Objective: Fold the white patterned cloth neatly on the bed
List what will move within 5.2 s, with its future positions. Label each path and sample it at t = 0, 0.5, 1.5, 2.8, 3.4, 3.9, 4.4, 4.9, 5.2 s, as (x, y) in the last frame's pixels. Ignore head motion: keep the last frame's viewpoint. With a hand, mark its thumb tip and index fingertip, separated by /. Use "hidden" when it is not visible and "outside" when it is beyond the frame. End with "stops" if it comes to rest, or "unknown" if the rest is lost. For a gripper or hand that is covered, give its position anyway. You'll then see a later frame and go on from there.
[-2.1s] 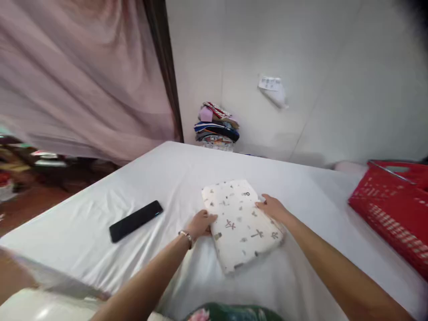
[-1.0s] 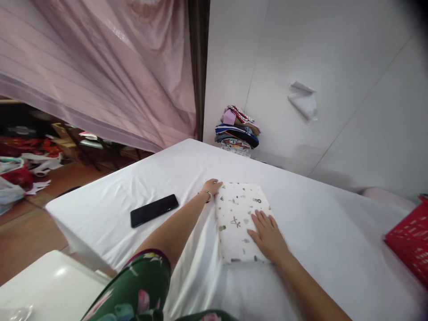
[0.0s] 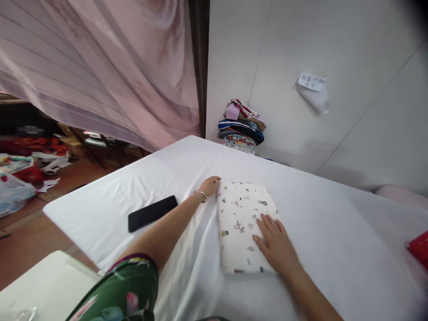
white patterned cloth: (247, 225) (247, 225) (249, 224) (255, 226) (252, 228) (257, 232) (247, 239) (241, 234) (240, 233)
left hand: (220, 183)/(222, 181) (225, 184)/(225, 183) (226, 181)/(226, 181) (229, 262)/(229, 263) (219, 261)/(223, 261) (234, 265)/(244, 255) (273, 292)/(281, 264) stops
right hand: (256, 238)/(257, 221) (257, 237)/(256, 220) (279, 223)/(273, 215) (296, 258)/(298, 264) (287, 259)/(294, 268) (283, 273)/(292, 287) (287, 270)/(286, 274) (282, 216)/(281, 217) (277, 206)/(276, 205)

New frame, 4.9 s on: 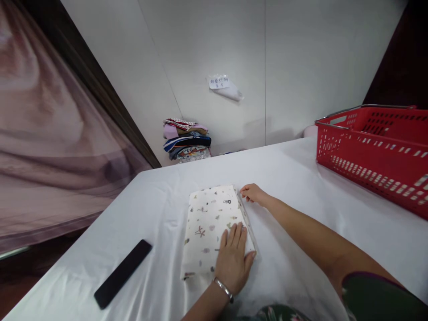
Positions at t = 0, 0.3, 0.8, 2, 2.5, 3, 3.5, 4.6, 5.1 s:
right hand: (241, 194)/(241, 194) (236, 188)/(235, 188) (231, 185)/(233, 187) (231, 184)/(231, 185) (232, 186)/(231, 186) (231, 187)/(231, 187) (230, 183)/(227, 183) (236, 186)/(232, 187) (235, 188)/(235, 187)

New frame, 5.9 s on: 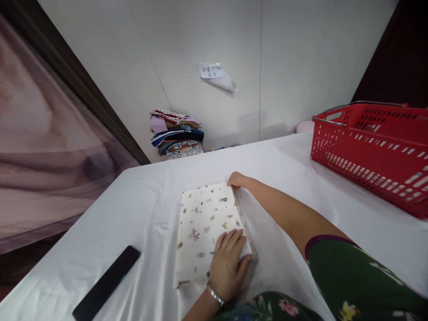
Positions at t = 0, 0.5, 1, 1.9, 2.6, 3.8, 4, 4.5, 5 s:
white patterned cloth: (210, 231) (211, 231) (211, 230) (210, 208) (211, 207) (210, 209) (210, 208) (211, 211) (213, 210)
left hand: (247, 258)/(248, 239) (252, 264)/(244, 233) (240, 258)/(244, 237) (213, 244)/(227, 230) (233, 242)/(231, 223) (232, 245)/(233, 226) (233, 246)/(233, 226) (241, 256)/(234, 230) (175, 244)/(173, 233)
right hand: (227, 186)/(229, 186) (226, 187)/(227, 185) (225, 185)/(227, 185) (235, 178)/(236, 171) (236, 179)/(238, 174) (225, 200)/(225, 188) (227, 196)/(227, 188) (228, 192)/(230, 183) (207, 230)/(206, 213)

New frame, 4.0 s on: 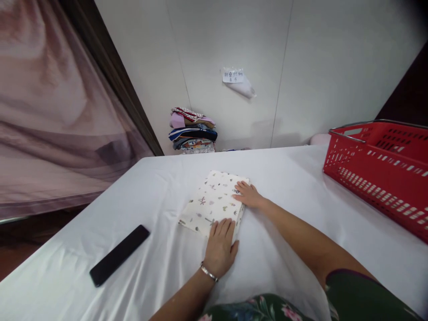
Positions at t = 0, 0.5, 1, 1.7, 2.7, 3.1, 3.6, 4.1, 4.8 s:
left hand: (235, 241)/(237, 223) (241, 252)/(238, 227) (181, 230)/(180, 220) (175, 222)/(181, 216) (201, 217)/(197, 205) (201, 216)/(196, 205) (201, 216)/(196, 204) (195, 207)/(191, 201) (185, 198)/(182, 198)
right hand: (233, 195)/(234, 188) (235, 192)/(237, 184) (212, 222)/(212, 207) (209, 230)/(209, 214) (215, 185)/(217, 177) (233, 184)/(235, 177) (228, 203)/(229, 193) (241, 217)/(243, 204) (234, 225)/(233, 222)

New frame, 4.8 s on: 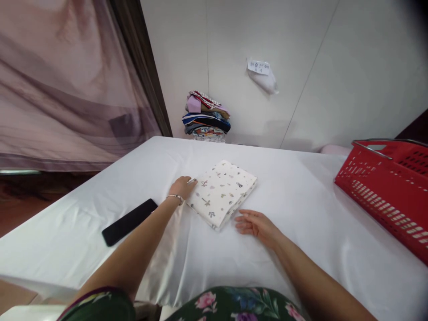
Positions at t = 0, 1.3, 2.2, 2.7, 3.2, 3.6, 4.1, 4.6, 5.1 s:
left hand: (196, 181)/(192, 180) (214, 216)/(206, 229) (214, 216)/(208, 228) (213, 215)/(207, 227) (221, 223)/(216, 212) (221, 225)/(218, 214) (220, 226)/(219, 215) (219, 221)/(218, 216) (219, 218)/(219, 220)
right hand: (243, 214)/(240, 211) (254, 177)/(254, 179) (255, 177)/(255, 178) (253, 178)/(251, 179) (253, 178)/(251, 180) (251, 178)/(252, 181) (251, 176)/(252, 178) (251, 174)/(250, 177) (249, 173)/(249, 175)

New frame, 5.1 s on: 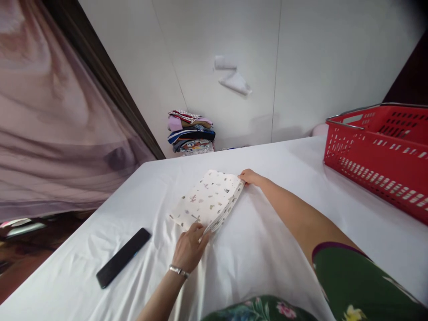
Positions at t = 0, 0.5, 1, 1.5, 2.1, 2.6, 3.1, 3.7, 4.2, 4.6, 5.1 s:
white patterned cloth: (209, 202) (209, 201) (209, 202) (206, 202) (208, 203) (207, 204) (207, 202) (204, 195) (198, 150) (222, 201) (226, 207)
left hand: (208, 232)/(210, 235) (208, 231)/(208, 237) (210, 236)/(209, 229) (192, 216)/(192, 212) (210, 238)/(210, 229) (208, 243)/(210, 225) (202, 243)/(214, 224) (170, 209)/(172, 193) (166, 162)/(159, 146) (192, 233)/(201, 222) (193, 245)/(200, 234)
right hand: (236, 177)/(238, 179) (235, 174)/(236, 176) (238, 177)/(237, 178) (228, 168)/(229, 169) (235, 179)/(235, 180) (234, 179)/(235, 179) (232, 176)/(232, 173) (237, 153)/(232, 149) (236, 125)/(233, 118) (258, 196)/(258, 187) (261, 204)/(264, 195)

